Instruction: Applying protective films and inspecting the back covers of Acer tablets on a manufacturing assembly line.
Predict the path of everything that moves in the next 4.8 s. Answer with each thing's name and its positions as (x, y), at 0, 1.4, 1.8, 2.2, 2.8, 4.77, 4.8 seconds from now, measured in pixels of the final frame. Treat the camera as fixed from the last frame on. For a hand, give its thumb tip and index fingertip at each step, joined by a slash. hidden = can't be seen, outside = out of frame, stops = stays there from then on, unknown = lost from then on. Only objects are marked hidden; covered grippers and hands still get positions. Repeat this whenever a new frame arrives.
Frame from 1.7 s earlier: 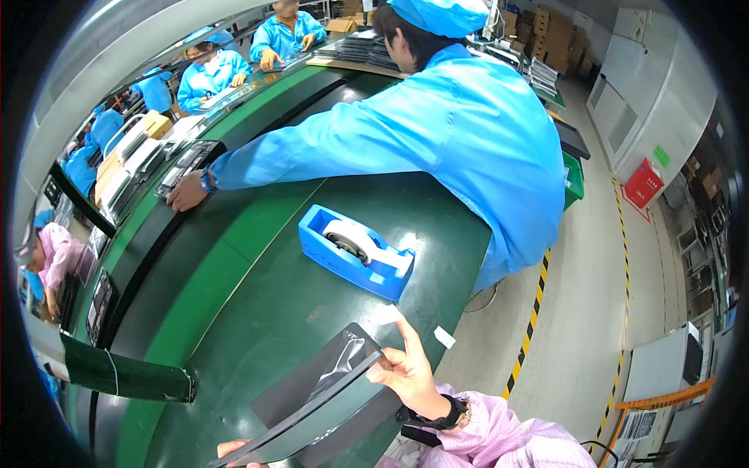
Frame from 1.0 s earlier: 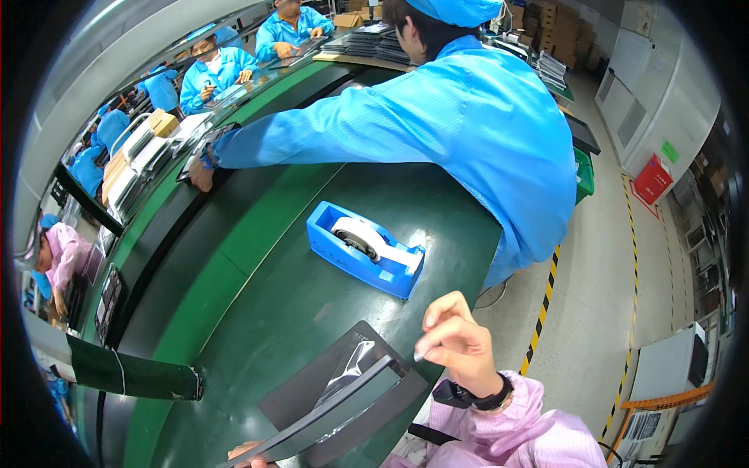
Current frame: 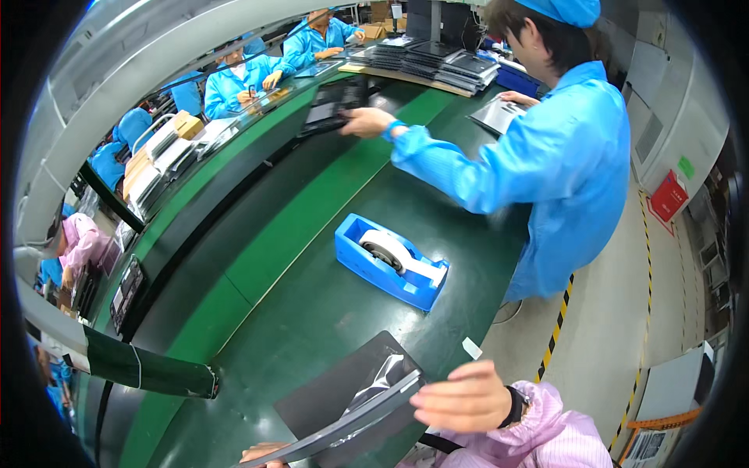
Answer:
dark grey tablet with white screen: (345, 427) (347, 427) (337, 395) (366, 413) (347, 412) (364, 431) (363, 433)
small piece of white tape: (412, 378) hidden (360, 313) hidden hidden hidden hidden
left hand: (271, 458)/(258, 444) (287, 448)/(278, 439) (273, 416)/(240, 388) (274, 433)/(304, 433) (277, 457)/(265, 447) (313, 462)/(312, 453) (319, 465)/(315, 454)
right hand: (430, 410)/(421, 412) (417, 406)/(397, 369) (410, 368)/(395, 319) (452, 363)/(431, 361) (441, 342)/(421, 347) (455, 367)/(428, 371) (456, 367)/(429, 372)

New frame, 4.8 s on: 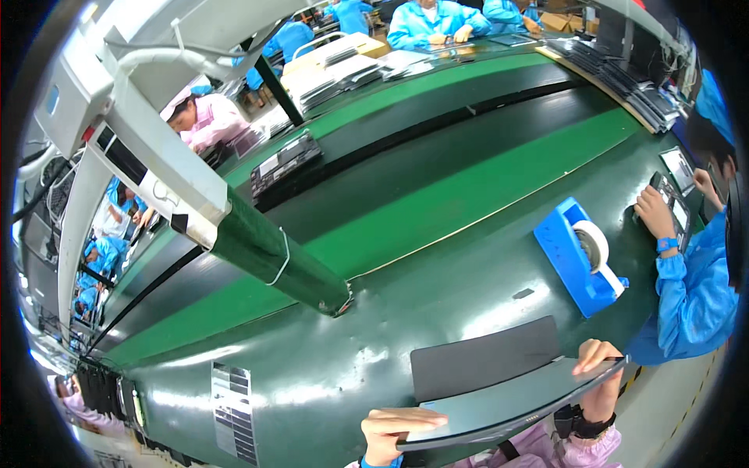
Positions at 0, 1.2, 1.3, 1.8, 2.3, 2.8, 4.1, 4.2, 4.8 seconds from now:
dark grey tablet with white screen: (506, 411) (531, 401) (530, 400) (526, 395) (513, 390) (522, 402) (503, 414) (498, 416) (514, 412)
small piece of white tape: hidden hidden hidden hidden hidden (602, 384) (575, 406) stops
small piece of white tape: hidden (613, 273) (615, 280) (609, 304) (620, 315) hidden (429, 439) (431, 443) (402, 441)
left hand: (428, 430)/(434, 417) (429, 416)/(432, 410) (425, 416)/(428, 411) (417, 411)/(418, 405) (413, 418)/(413, 406) (436, 419)/(440, 405) (438, 416)/(448, 403) (439, 416)/(449, 403) (435, 421)/(442, 410)
right hand: (621, 372)/(583, 371) (619, 278)/(625, 259) (621, 285)/(630, 262) (609, 308)/(614, 302) (628, 320)/(624, 313) (659, 355)/(674, 322) (445, 460)/(437, 462) (449, 467)/(440, 467) outside/(414, 449)

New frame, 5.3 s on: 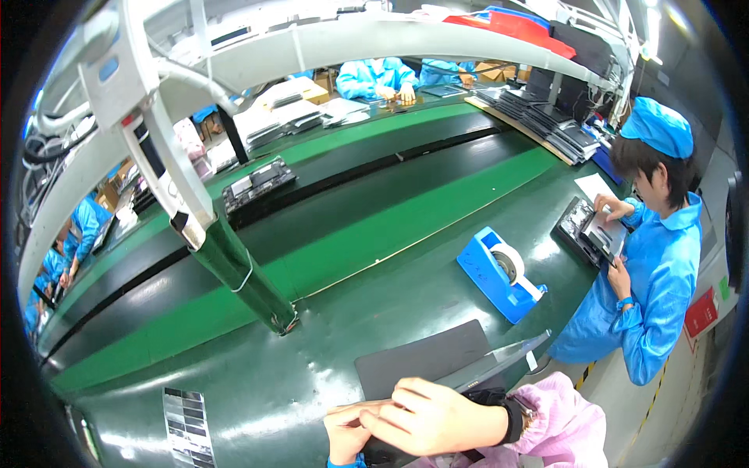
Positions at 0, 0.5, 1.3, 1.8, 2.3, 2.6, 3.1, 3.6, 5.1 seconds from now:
dark grey tablet with white screen: (468, 380) (499, 386) (518, 396) (492, 412) (472, 389) (454, 372) (451, 379) (450, 370) (479, 327)
small piece of white tape: (531, 360) (528, 328) (504, 347) (492, 356) (480, 321) (474, 318) (470, 322) (465, 313) (463, 280)
left hand: (380, 416)/(382, 408) (402, 426)/(353, 380) (398, 429)/(371, 389) outside/(416, 458) (399, 443)/(402, 417) (394, 437)/(389, 406) (398, 442)/(359, 411) (373, 432)/(360, 407) (397, 360)/(392, 355)
right hand: (395, 432)/(364, 413) (438, 388)/(454, 340) (474, 402)/(486, 348) (528, 364)/(497, 380) (491, 360)/(485, 343) (481, 363)/(488, 336) (488, 387)/(492, 365) (492, 384)/(487, 363) (494, 345)/(485, 328)

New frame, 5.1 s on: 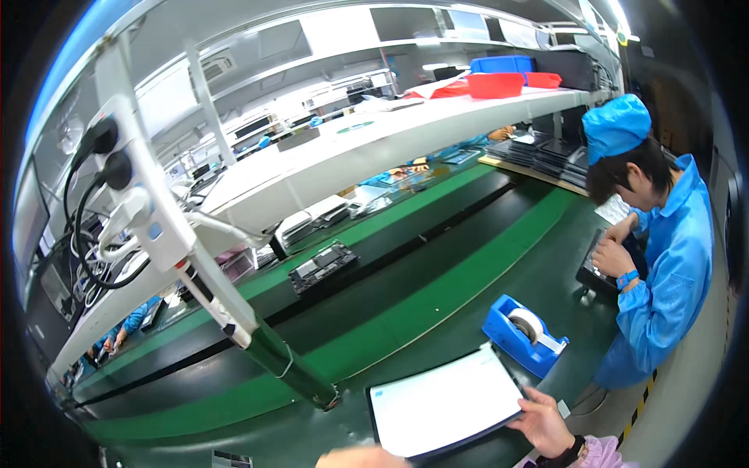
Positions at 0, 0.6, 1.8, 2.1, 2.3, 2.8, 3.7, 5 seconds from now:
dark grey tablet with white screen: (446, 404) (329, 327) (293, 354) stops
left hand: (408, 426)/(406, 422) (320, 432)/(327, 429) outside (416, 361)/(434, 384) (403, 372)/(417, 389) (406, 380)/(416, 393) (409, 382)/(417, 395) (395, 381)/(414, 396)
right hand: (520, 402)/(512, 387) (413, 313)/(413, 304) (408, 407)/(396, 405) (412, 379)/(397, 386) (415, 373)/(400, 385) (415, 385)/(414, 390) stops

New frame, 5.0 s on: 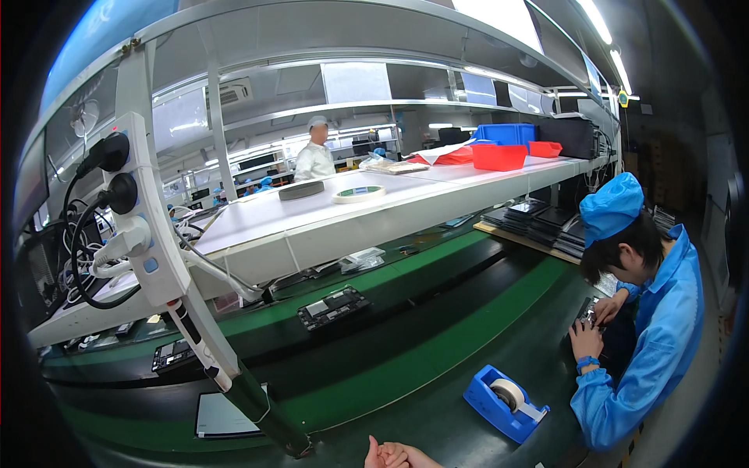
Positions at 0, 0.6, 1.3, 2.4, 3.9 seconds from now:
left hand: (371, 438)/(388, 454) (385, 440)/(389, 453) (383, 440)/(388, 453) (386, 439)/(392, 458) (378, 439)/(389, 452)

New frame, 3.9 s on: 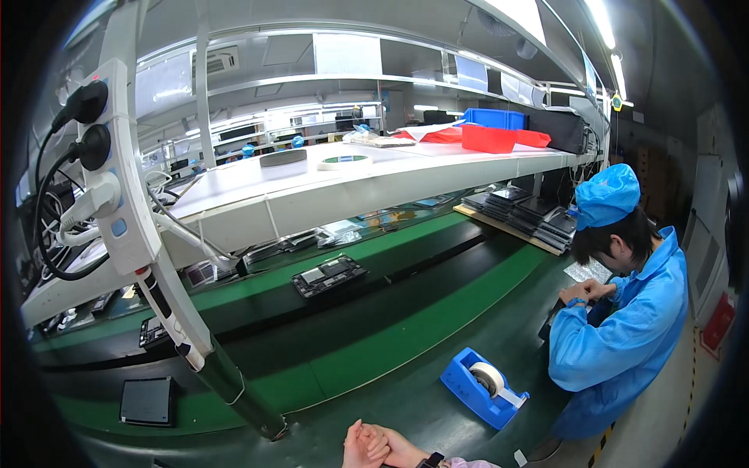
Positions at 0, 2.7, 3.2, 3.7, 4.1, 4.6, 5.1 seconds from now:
left hand: (357, 421)/(368, 435) (360, 419)/(366, 430) (363, 418)/(371, 425) (364, 421)/(371, 428) (360, 418)/(370, 411) (363, 419)/(373, 427) (329, 423)/(345, 425)

